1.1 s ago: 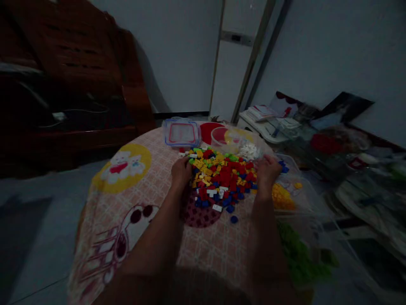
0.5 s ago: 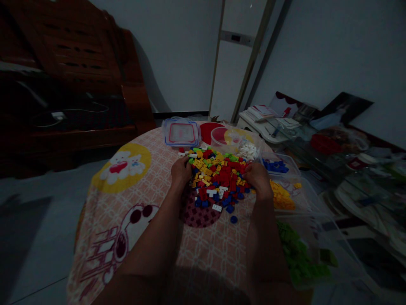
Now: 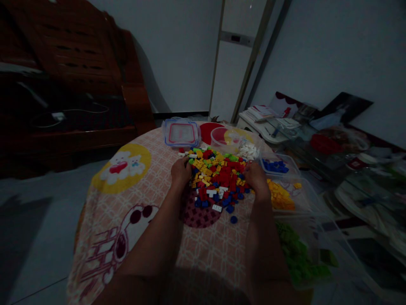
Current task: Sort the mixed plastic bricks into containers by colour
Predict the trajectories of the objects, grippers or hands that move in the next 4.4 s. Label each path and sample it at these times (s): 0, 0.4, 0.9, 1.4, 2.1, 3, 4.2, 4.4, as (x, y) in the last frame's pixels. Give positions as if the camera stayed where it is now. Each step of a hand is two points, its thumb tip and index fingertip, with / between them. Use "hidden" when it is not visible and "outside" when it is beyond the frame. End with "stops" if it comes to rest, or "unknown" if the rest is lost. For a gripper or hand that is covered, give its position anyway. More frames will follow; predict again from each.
left hand: (189, 163)/(191, 159) (189, 163)/(190, 158) (189, 163)/(191, 158) (189, 163)/(191, 158) (188, 163)/(190, 158) (189, 163)/(191, 158) (219, 174)/(219, 172) (220, 182)/(220, 176)
right hand: (246, 173)/(243, 174) (249, 165)/(245, 166) (251, 165)/(248, 165) (246, 178)/(242, 178) (243, 177)/(238, 173) (266, 159)/(272, 153) (245, 162)/(244, 156) (241, 170)/(239, 163)

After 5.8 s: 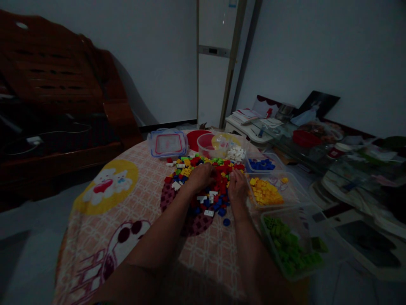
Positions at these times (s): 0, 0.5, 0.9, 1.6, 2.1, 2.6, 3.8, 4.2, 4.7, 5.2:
red plastic brick: hidden (211, 165) (207, 150) hidden hidden hidden hidden hidden hidden hidden
red plastic brick: hidden hidden hidden hidden (218, 163) (204, 152) hidden hidden hidden hidden
left hand: (214, 179)/(216, 176) (213, 167)/(211, 169) (208, 149)/(207, 144) (221, 170)/(221, 168) (217, 164)/(218, 163) (207, 151)/(206, 152) (218, 169)/(220, 167) (219, 161)/(218, 160) (212, 149)/(210, 145) (216, 180)/(218, 178)
right hand: (233, 173)/(230, 170) (233, 174)/(229, 171) (233, 175)/(229, 172) (233, 175)/(229, 171) (229, 178)/(225, 177) (230, 179)/(225, 176) (229, 179)/(225, 177) (230, 179)/(224, 177) (230, 179)/(225, 177) (231, 177)/(227, 174)

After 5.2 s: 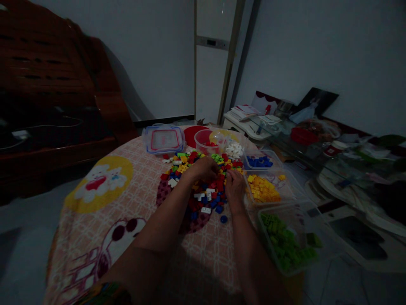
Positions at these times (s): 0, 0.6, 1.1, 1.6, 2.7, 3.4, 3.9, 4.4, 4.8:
left hand: (213, 177)/(216, 176) (215, 160)/(211, 165) (206, 145)/(205, 143) (218, 166)/(219, 164) (218, 188)/(223, 186) (207, 149)/(205, 144) (218, 170)/(221, 168) (219, 178)/(227, 178) (221, 176)/(224, 174)

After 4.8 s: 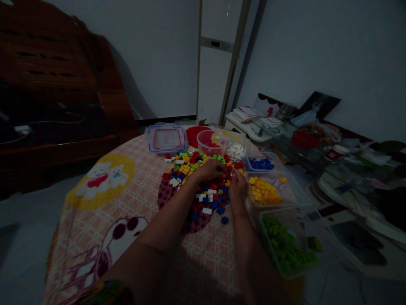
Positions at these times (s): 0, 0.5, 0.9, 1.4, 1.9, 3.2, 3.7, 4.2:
red plastic brick: (226, 171) (213, 152) hidden hidden hidden hidden hidden hidden
left hand: (223, 177)/(226, 175) (216, 153)/(213, 153) (208, 147)/(207, 143) (220, 170)/(222, 169) (220, 184)/(223, 185) (210, 147)/(209, 138) unknown

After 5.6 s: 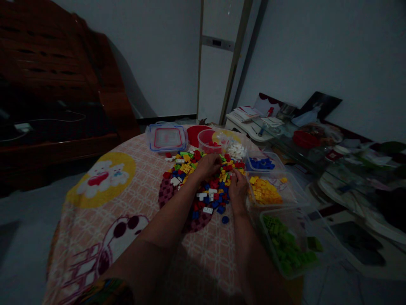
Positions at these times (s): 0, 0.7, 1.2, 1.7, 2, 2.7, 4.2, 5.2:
left hand: (218, 166)/(221, 163) (208, 144)/(207, 138) (218, 167)/(222, 166) (217, 161)/(220, 159) (211, 149)/(212, 145) (214, 149)/(213, 142) (205, 146)/(201, 145) (223, 169)/(227, 169)

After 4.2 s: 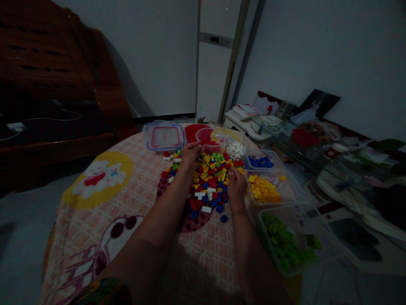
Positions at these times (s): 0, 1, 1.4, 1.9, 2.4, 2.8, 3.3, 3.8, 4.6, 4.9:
red plastic brick: hidden hidden hidden hidden hidden hidden (229, 168) (208, 147) hidden hidden
left hand: (203, 145)/(199, 144) (221, 168)/(225, 168) (222, 168)/(224, 169) (206, 145)/(202, 144) (216, 151)/(218, 146) (226, 170)/(234, 168) (225, 171)/(229, 171) (211, 147)/(208, 145) (215, 154)/(216, 151) (215, 170)/(221, 172)

